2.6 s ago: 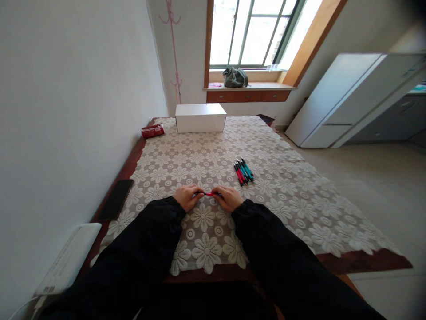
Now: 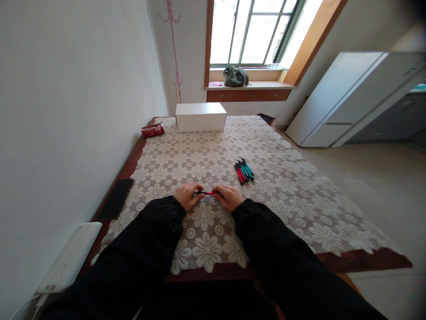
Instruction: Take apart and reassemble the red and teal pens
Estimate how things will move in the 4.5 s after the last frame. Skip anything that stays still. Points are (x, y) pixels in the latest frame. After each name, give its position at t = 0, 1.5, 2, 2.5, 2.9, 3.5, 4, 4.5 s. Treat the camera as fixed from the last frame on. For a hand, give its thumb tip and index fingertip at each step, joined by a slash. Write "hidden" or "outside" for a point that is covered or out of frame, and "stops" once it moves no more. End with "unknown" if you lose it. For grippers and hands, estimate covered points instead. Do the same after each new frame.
left hand: (204, 196)/(202, 192) (203, 195)/(203, 191) (203, 196)/(203, 194) (203, 195)/(203, 195) (203, 194)/(204, 193) (201, 191)/(200, 190) (200, 187)/(198, 193) (198, 185)/(195, 189)

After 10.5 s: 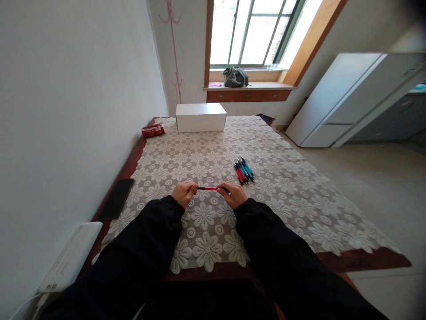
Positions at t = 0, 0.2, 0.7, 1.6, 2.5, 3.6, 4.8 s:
left hand: (197, 186)/(194, 196) (198, 187)/(197, 193) (199, 186)/(197, 194) (196, 184)/(196, 190) (197, 184)/(186, 197) (194, 184)/(188, 197) (193, 182)/(194, 190)

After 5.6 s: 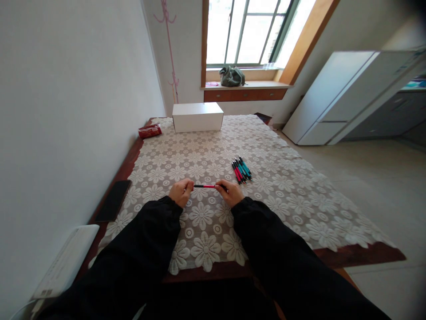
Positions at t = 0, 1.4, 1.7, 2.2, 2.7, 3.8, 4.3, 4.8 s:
red pen with black grip: (208, 187) (207, 186) (207, 188) (209, 186) (207, 187) (234, 173) (234, 172) hidden
left hand: (193, 182)/(192, 191) (193, 183)/(189, 192) (193, 184)/(190, 192) (195, 185)/(195, 188) (194, 185)/(194, 185) (196, 189)/(197, 187) stops
right hand: (215, 186)/(215, 189) (215, 187)/(214, 188) (215, 188)/(215, 194) (216, 186)/(215, 188) (214, 190)/(212, 190) (235, 179)/(238, 180) (235, 178)/(248, 167) (236, 180)/(239, 164)

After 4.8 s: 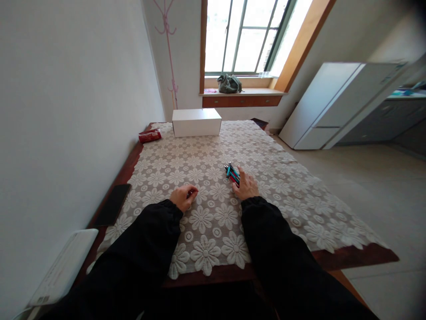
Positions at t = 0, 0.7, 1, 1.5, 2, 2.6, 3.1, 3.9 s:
bunch of red and teal pens: (234, 175) (230, 171) (226, 170) (224, 164) (200, 166) (198, 180) (200, 180) (194, 185)
teal pen with black grip: (232, 172) (215, 166) (215, 166) (213, 167) hidden hidden hidden hidden
left hand: (196, 195)/(197, 193) (197, 195)/(198, 195) (198, 196)/(199, 195) (198, 196)/(199, 196) (196, 193)/(198, 191) (190, 192)/(191, 182) (186, 188)/(180, 175) (184, 189)/(181, 176)
right hand: (234, 183)/(237, 168) (224, 188)/(226, 174) (225, 184)/(221, 178) (208, 167)/(219, 164) (208, 175)/(200, 170) (207, 186)/(203, 182) (209, 189)/(204, 183) (205, 195)/(201, 187)

